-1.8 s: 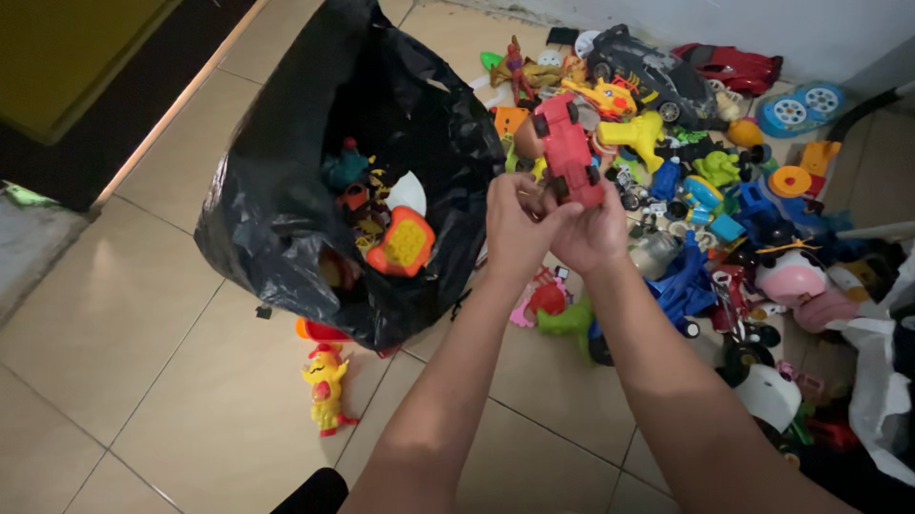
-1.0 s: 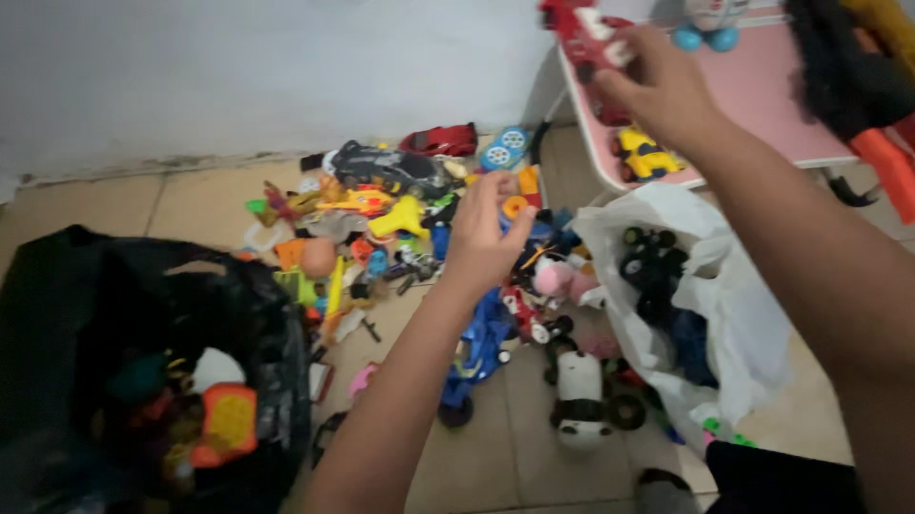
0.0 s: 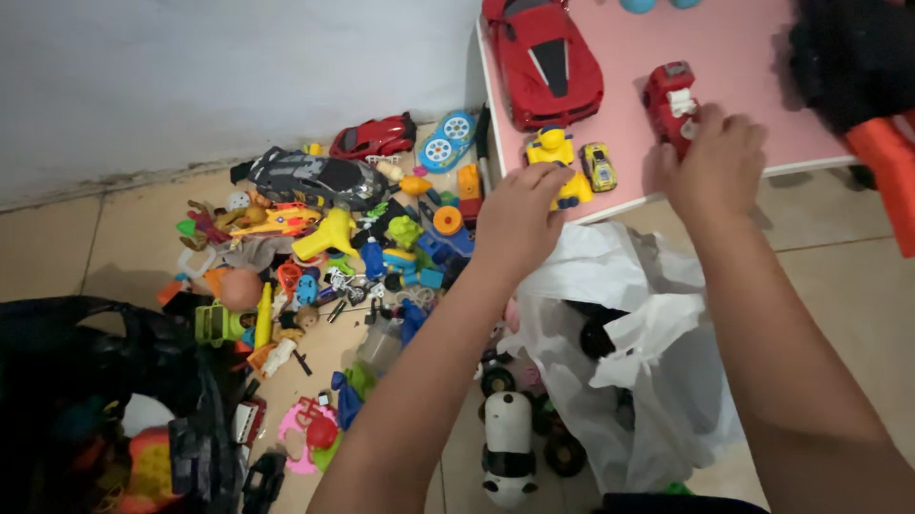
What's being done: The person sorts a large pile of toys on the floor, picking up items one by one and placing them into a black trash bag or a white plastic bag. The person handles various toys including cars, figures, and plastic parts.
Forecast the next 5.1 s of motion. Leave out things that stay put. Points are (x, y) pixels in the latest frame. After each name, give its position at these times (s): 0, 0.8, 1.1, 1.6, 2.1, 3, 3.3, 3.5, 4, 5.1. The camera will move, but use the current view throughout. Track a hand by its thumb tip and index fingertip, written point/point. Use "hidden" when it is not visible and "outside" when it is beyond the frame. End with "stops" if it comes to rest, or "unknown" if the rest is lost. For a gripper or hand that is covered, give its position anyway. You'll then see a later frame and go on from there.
red toy fire truck: (673, 106) (684, 104) (684, 104) (684, 104) (684, 104) (640, 134) (628, 174) (628, 174) hidden hidden
yellow toy quad bike with rider: (556, 164) (644, 106) (631, 129) (593, 138) (579, 145) (594, 164) (594, 164) (594, 164) hidden hidden
small yellow toy car: (599, 167) (599, 167) (593, 160) (555, 158) (536, 167) (544, 178) (544, 178) (544, 178) hidden hidden
large blue toy motorcycle: (407, 328) (407, 328) (407, 328) (407, 328) (407, 328) (407, 328) (407, 328) (407, 328) (408, 373) (290, 329)
left hand: (559, 213)/(572, 170) (570, 205)/(563, 177) (598, 200)/(605, 158) (575, 196)/(576, 165) (546, 192)/(518, 161) (571, 217)/(528, 159) (496, 245)/(451, 190) (378, 294)/(345, 241) (289, 366)/(256, 331) (185, 375)/(209, 358)
right hand: (667, 150)/(705, 114) (620, 155)/(667, 114) (613, 166)/(655, 124) (581, 182)/(606, 142) (569, 195)/(591, 146) (641, 169)/(670, 148) (519, 189)/(525, 155) (381, 292)/(380, 269) (356, 373)/(374, 351) (343, 261)/(333, 271)

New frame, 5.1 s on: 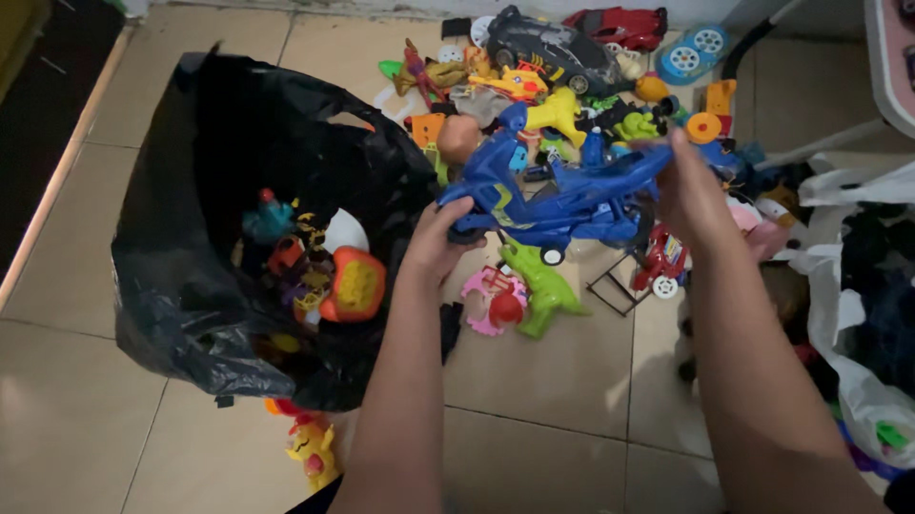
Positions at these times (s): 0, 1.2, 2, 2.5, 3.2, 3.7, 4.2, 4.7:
large blue toy motorcycle: (555, 193) (517, 185) (493, 200) (497, 178) (515, 183) (601, 174) outside outside
white plastic bag: (861, 300) (861, 300) (861, 300) (861, 300) (861, 300) (861, 300) (861, 300) (902, 318)
left hand: (466, 200)/(477, 193) (449, 189)/(438, 190) (463, 183)/(429, 129) (464, 189)/(438, 140) (428, 171)/(411, 151) (475, 170)/(496, 169) (732, 216)/(731, 198) (831, 182)/(844, 167)
right hand: (675, 132)/(633, 145) (563, 218)/(583, 179) (521, 264)/(538, 218) (536, 264)/(530, 233) (569, 238)/(581, 225) (670, 240)/(675, 224) outside outside

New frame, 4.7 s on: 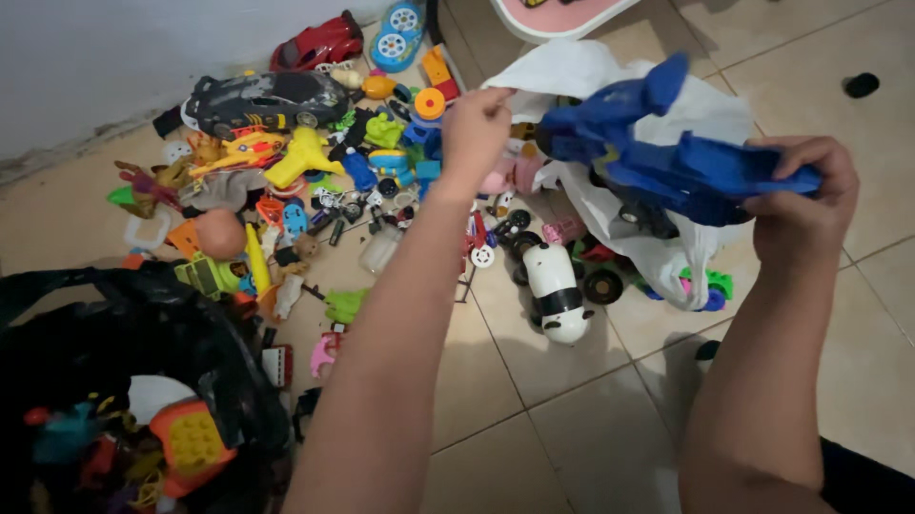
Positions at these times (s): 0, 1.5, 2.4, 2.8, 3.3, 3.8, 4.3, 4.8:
large blue toy motorcycle: (665, 154) (624, 152) (632, 125) (591, 151) stops
white plastic bag: (636, 171) (666, 134) (673, 141) (642, 158) stops
red toy motorcycle with white wheels: (476, 243) (476, 243) (476, 243) (476, 243) (463, 239) (421, 250) (372, 238) (562, 195)
left hand: (512, 105)/(515, 88) (583, 87)/(557, 25) (575, 96)/(564, 34) (471, 141)/(470, 118) (394, 262)/(394, 252) (370, 242)/(380, 224) (321, 237)/(309, 232) (450, 219)/(462, 215)
right hand: (756, 213)/(782, 183) (871, 173)/(903, 154) (669, 98)/(678, 86) (522, 192)/(523, 179) (458, 255)/(468, 212) (441, 256)/(398, 246) (401, 246)/(374, 251) (590, 220)/(583, 200)

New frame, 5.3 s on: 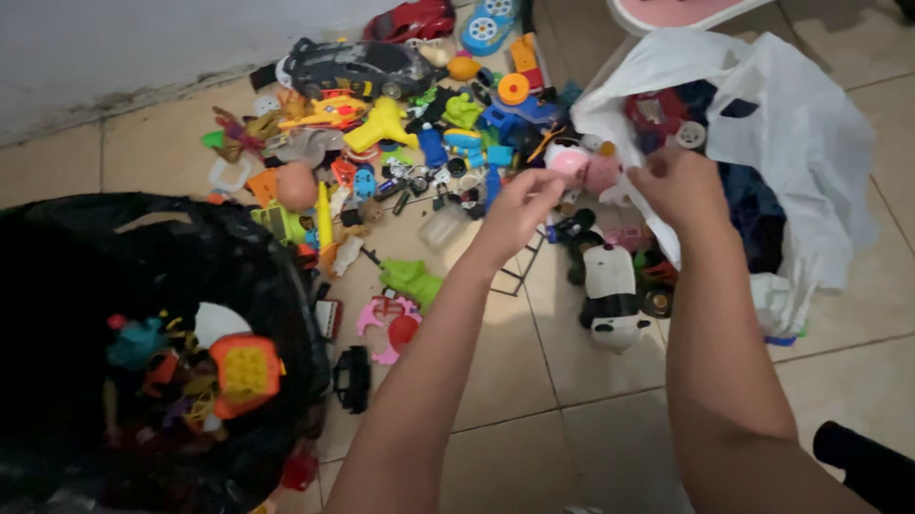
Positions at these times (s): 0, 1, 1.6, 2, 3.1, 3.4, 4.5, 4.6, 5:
green toy dinosaur: (410, 281) (417, 263) (289, 235) (92, 316) (72, 354) stops
clear plastic jar: (445, 227) (445, 227) (445, 227) (445, 227) (268, 247) (253, 270) hidden hidden hidden
red round plastic toy: (403, 331) (403, 331) (403, 331) (403, 331) (403, 331) (403, 331) (358, 289) (349, 255) (307, 228)
left hand: (557, 187)/(562, 183) (368, 238)/(356, 229) (160, 268)/(136, 275) (110, 301)/(71, 310) (283, 272)/(244, 249) (275, 290)/(227, 280) (308, 296)/(283, 293) (306, 294)/(285, 289) (308, 259)/(290, 245)
right hand: (631, 176)/(650, 169) (429, 264)/(433, 249) (313, 229)/(310, 221) (197, 291)/(192, 271) (285, 279)/(252, 211) (279, 292)/(256, 221) (376, 302)/(363, 278) (370, 260)/(353, 250) (352, 201)/(306, 223)

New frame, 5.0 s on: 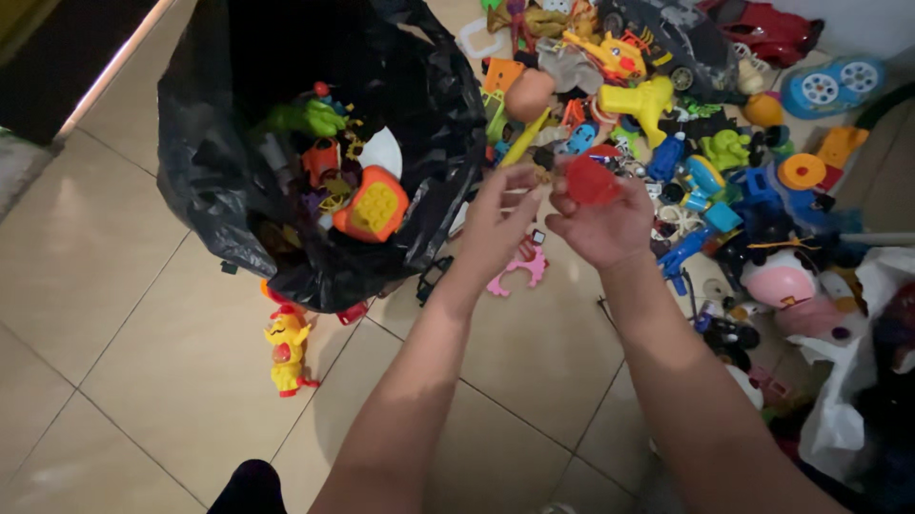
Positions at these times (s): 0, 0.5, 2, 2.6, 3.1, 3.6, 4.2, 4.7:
red round plastic toy: (590, 180) (496, 194) (344, 154) stops
pink ornate plastic piece: (520, 268) (520, 268) (616, 147) (569, 125) (287, 84) hidden hidden hidden
small red plastic frame: (523, 248) (523, 248) (523, 248) (523, 248) (523, 248) (568, 238) (688, 150) (523, 157)
left hand: (537, 195)/(530, 168) (488, 193)/(496, 209) (535, 142)/(549, 132) (530, 162)/(538, 157) (346, 124)/(340, 119) (497, 167)/(490, 155) (535, 172)/(534, 160) (512, 144)/(509, 147)
right hand: (622, 179)/(562, 162) (579, 178)/(544, 195) (612, 176)/(597, 143) (589, 156)/(606, 91) (611, 158)/(614, 129) (565, 245)/(574, 248) (665, 156)/(668, 191) (539, 161)/(531, 157)

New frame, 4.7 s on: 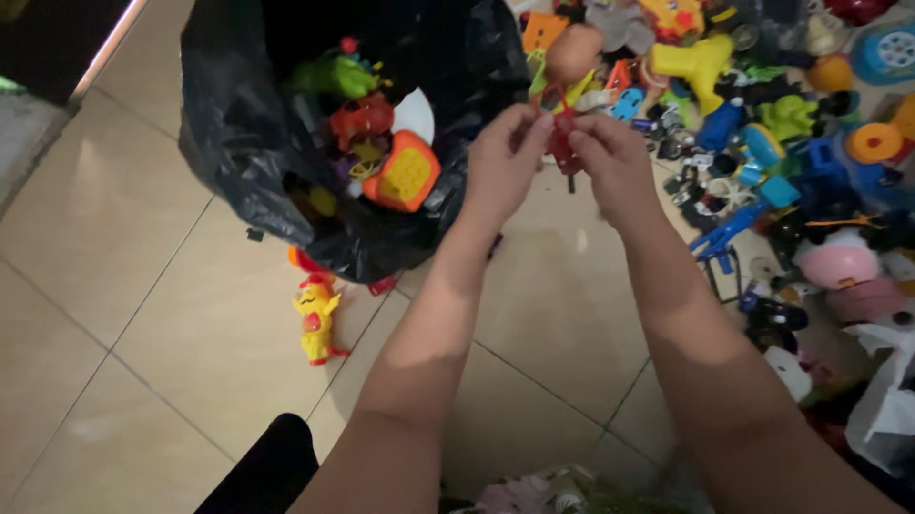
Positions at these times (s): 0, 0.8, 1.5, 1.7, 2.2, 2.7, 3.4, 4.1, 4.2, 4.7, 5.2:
small black toy car body: hidden (553, 210) (607, 110) (596, 93) (575, 118) hidden hidden hidden hidden hidden hidden
blue toy with orange disc: (865, 163) (865, 163) (865, 163) (865, 163) (865, 163) (865, 163) (872, 159) (699, 197) stops
yellow toy drill: (695, 66) (695, 66) (695, 66) (695, 66) (695, 66) (695, 66) (695, 66) (712, 61) (711, 56) (687, 100) (670, 212)
peach doll head: (573, 53) (573, 53) (573, 53) (573, 53) (573, 53) (573, 53) (573, 53) (590, 49) (586, 42) (611, 95) (614, 203)
yellow and orange toy helicopter: (675, 14) (675, 14) (675, 14) (675, 14) (675, 14) (675, 14) (675, 14) (675, 14) (675, 14) (669, 32) (674, 147)
orange plastic panel: (545, 33) (545, 33) (545, 33) (545, 33) (545, 33) (545, 33) (545, 33) (560, 16) (563, 7) (575, 48) (589, 140)
large dark grey toy sports car: outside outside outside outside outside outside outside outside outside outside (761, 21)
left hand: (547, 117)/(543, 121) (476, 118)/(478, 110) (561, 129)/(569, 116) (525, 112)/(557, 114) (523, 114)/(547, 112) (353, 63)/(393, 68) (662, 178)/(655, 149) (592, 91)/(571, 22) (595, 65)/outside (623, 120)/(595, 68) (625, 235)/(582, 172)
right hand: (575, 135)/(566, 131) (568, 223)/(563, 218) (649, 144)/(610, 111) (609, 138)/(624, 98) (597, 154)/(587, 127) (608, 195)/(621, 151) (789, 180)/(879, 144) (727, 88)/(768, 62) (724, 71)/(768, 45) (680, 134)/(719, 76) (678, 234)/(699, 190)

